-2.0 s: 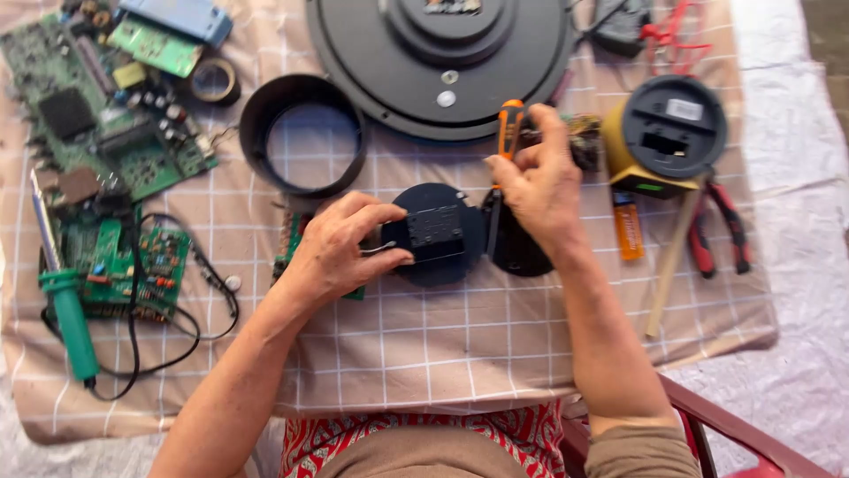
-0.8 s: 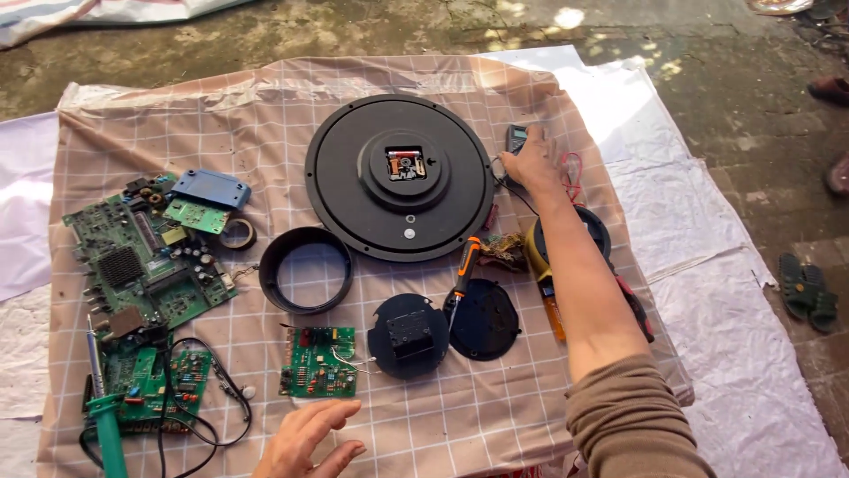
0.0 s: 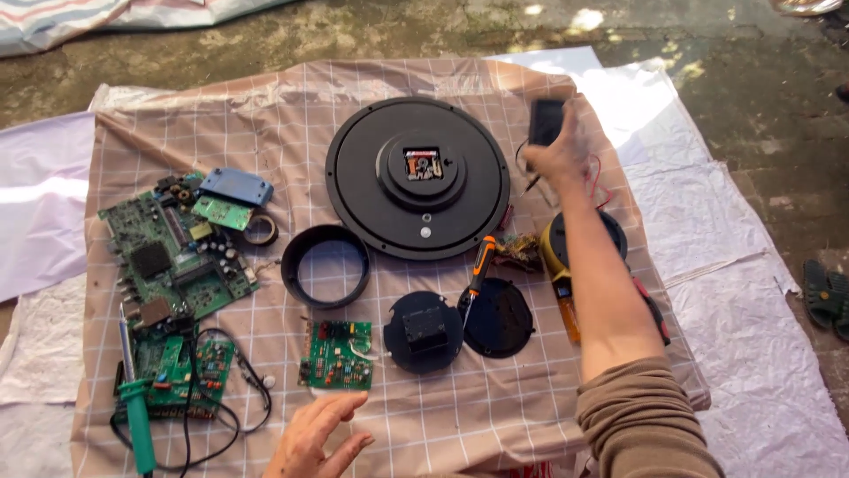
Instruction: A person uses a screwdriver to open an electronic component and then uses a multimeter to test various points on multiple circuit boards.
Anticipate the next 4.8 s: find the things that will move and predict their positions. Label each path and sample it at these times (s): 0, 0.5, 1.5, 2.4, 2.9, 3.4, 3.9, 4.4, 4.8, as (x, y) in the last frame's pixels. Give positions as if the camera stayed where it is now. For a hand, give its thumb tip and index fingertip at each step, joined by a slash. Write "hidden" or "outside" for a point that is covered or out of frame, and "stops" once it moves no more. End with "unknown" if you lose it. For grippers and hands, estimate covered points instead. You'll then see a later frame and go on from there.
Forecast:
black digital multimeter: (547, 125) (725, 221) (454, 425) (413, 392) stops
black test probe with lead: (533, 181) hidden hidden (422, 445) outside hidden hidden hidden hidden
left hand: (369, 439)/(364, 395) (405, 451)/(407, 410) (411, 393)/(408, 387) (396, 405)/(388, 382) (394, 414)/(382, 382) (394, 415)/(380, 380) (391, 411)/(376, 380) (417, 407)/(402, 390) (417, 406)/(409, 390)
right hand: (528, 149)/(569, 100) (733, 281)/(761, 227) (463, 475)/(451, 402) (443, 420)/(444, 380) (498, 425)/(501, 410) (406, 399)/(423, 405) (409, 387)/(431, 398) (426, 435)/(430, 379) (428, 433)/(433, 380)

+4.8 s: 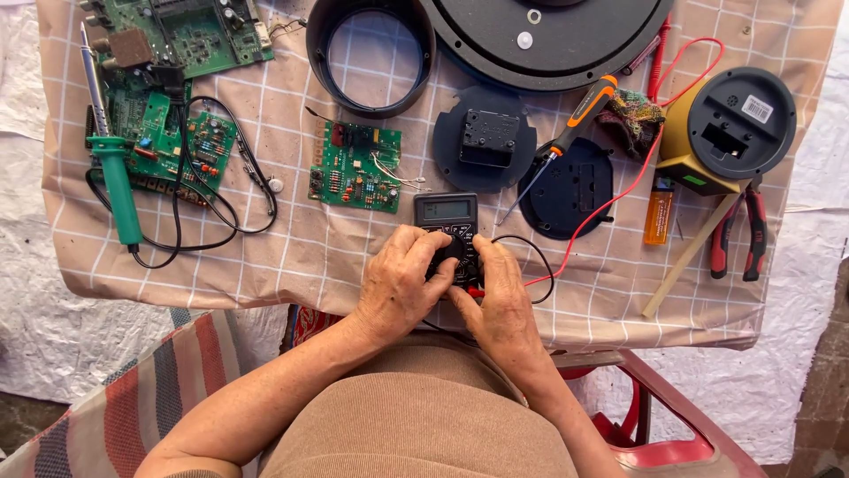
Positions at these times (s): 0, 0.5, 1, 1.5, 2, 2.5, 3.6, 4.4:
red test probe with lead: (658, 60) (658, 60) (658, 60) (658, 60) (658, 60) (658, 60) (684, 208) (467, 227)
black test probe with lead: hidden hidden (479, 323) (491, 338) (537, 351) (672, 420) (632, 254) (488, 337)
left hand: (450, 260)/(446, 240) (450, 266)/(450, 243) (446, 298)/(450, 285) (505, 307)/(504, 297) (553, 365)/(556, 353) (683, 246)/(676, 192) (524, 402)/(539, 403) (314, 249)/(335, 216)
right hand: (452, 290)/(476, 237) (450, 290)/(477, 236) (586, 279)/(584, 263) (682, 353)/(694, 338) (620, 365)/(667, 344) (781, 393)/(747, 367) (655, 315)/(628, 293) (482, 384)/(465, 374)

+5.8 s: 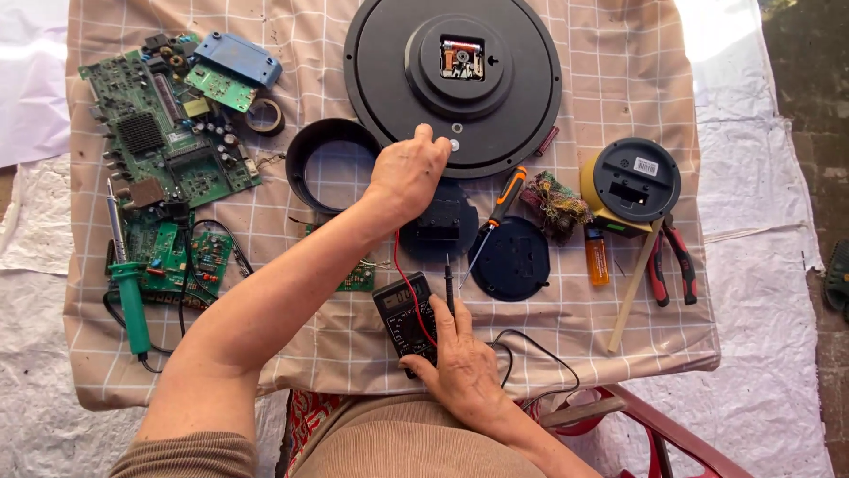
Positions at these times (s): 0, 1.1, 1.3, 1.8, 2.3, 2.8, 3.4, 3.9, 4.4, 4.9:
black digital multimeter: (410, 323) (415, 323) (412, 324) (398, 301) stops
red test probe with lead: (402, 219) (340, 242) (326, 289) (326, 289) (360, 367) (443, 333) (408, 332) (384, 326) (324, 298) (297, 292)
black test probe with lead: (448, 288) (455, 285) (444, 285) (430, 275) (408, 337) (454, 328) (435, 326) (378, 357) (419, 360) (392, 284)
small green circuit board with white wires: (350, 270) (350, 270) (350, 270) (350, 270) (350, 270) (324, 250) (330, 256) stops
left hand: (422, 160)/(434, 159) (377, 294)/(375, 275) (382, 356)/(375, 323) (380, 313)/(370, 288) (409, 460)/(421, 445) (357, 270)/(366, 251) (330, 297)/(348, 278) (337, 337)/(352, 327) (305, 328)/(302, 306) (282, 302)/(282, 295)
right hand: (404, 362)/(436, 298) (410, 361)/(442, 293) (404, 365)/(435, 295) (396, 325)/(419, 282) (422, 347)/(389, 406) (439, 378)/(424, 374) (413, 384)/(403, 370) (364, 414)/(348, 398) (413, 373)/(410, 338) (398, 285)/(399, 278)

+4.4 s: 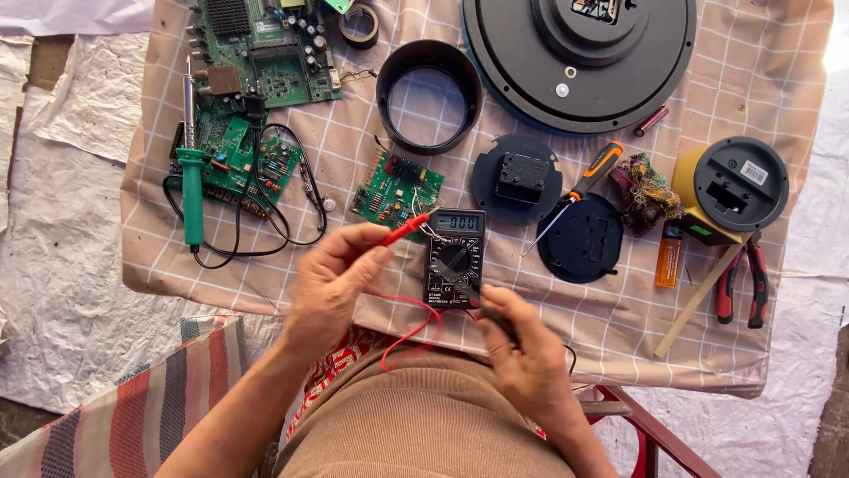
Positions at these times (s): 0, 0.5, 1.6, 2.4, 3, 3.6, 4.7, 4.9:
red test probe with lead: (405, 231) (372, 220) (375, 226) (377, 224) (381, 224) (383, 224) (368, 212) (374, 194)
black test probe with lead: (494, 316) (476, 233) (455, 222) (454, 223) (422, 230) (418, 226) (497, 207) (484, 198)
left hand: (385, 256)/(385, 233) (359, 226)/(362, 217) (368, 230)/(372, 223) (368, 231)/(372, 225) (374, 232)/(376, 225) (375, 229)/(379, 224) (362, 218)/(364, 212) (368, 200)/(371, 194)
right hand: (484, 329)/(488, 292) (483, 235)/(484, 229) (445, 216)/(445, 216) (440, 215)/(439, 216) (419, 248)/(420, 245) (415, 250)/(419, 254) (506, 222)/(509, 207) (500, 204)/(497, 200)

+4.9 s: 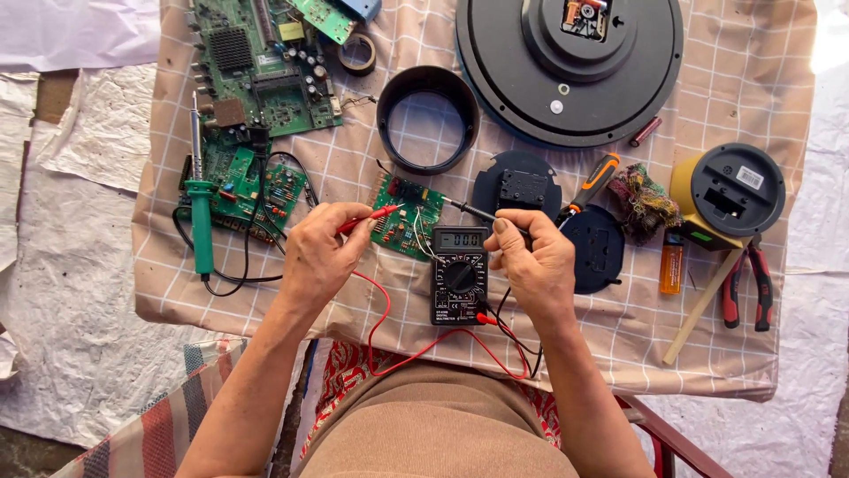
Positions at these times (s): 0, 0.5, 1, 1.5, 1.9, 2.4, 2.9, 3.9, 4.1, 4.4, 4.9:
red test probe with lead: (375, 215) (347, 214) (350, 230) (354, 223) (354, 224) (362, 223) (361, 224) (479, 191) (481, 182) (493, 190) (493, 187)
black test probe with lead: (483, 215) (454, 222) (421, 225) (419, 223) (411, 225) (400, 233) (403, 235) (640, 228) (612, 204) (609, 192) (603, 196)
left hand: (370, 222)/(372, 216) (345, 219)/(346, 214) (347, 235)/(347, 230) (351, 230)/(350, 226) (351, 230)/(352, 226) (357, 228)/(359, 224) (358, 227)/(359, 224) (466, 197)/(464, 185) (467, 185)/(463, 176) (478, 192)/(477, 183) (481, 186)/(479, 179)
right hand: (499, 220)/(496, 216) (462, 222)/(462, 223) (426, 223)/(425, 222) (423, 225)/(422, 223) (418, 229)/(420, 224) (394, 255)/(401, 256) (396, 255)/(406, 258) (649, 266)/(662, 231) (657, 224)/(648, 204) (662, 188)/(634, 187) (657, 187)/(628, 190)

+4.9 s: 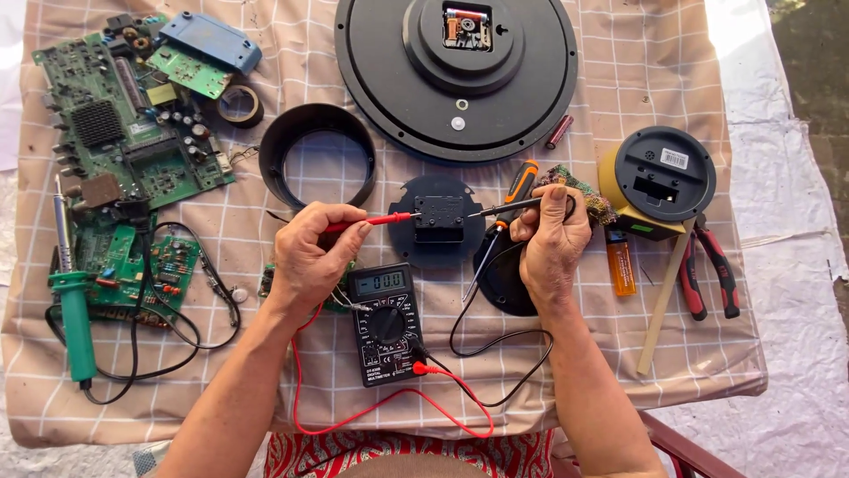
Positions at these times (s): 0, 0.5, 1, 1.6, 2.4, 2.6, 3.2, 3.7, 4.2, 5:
right hand: (563, 187)/(537, 196) (550, 188)/(527, 197) (550, 192)/(528, 199) (544, 186)/(525, 193) stops

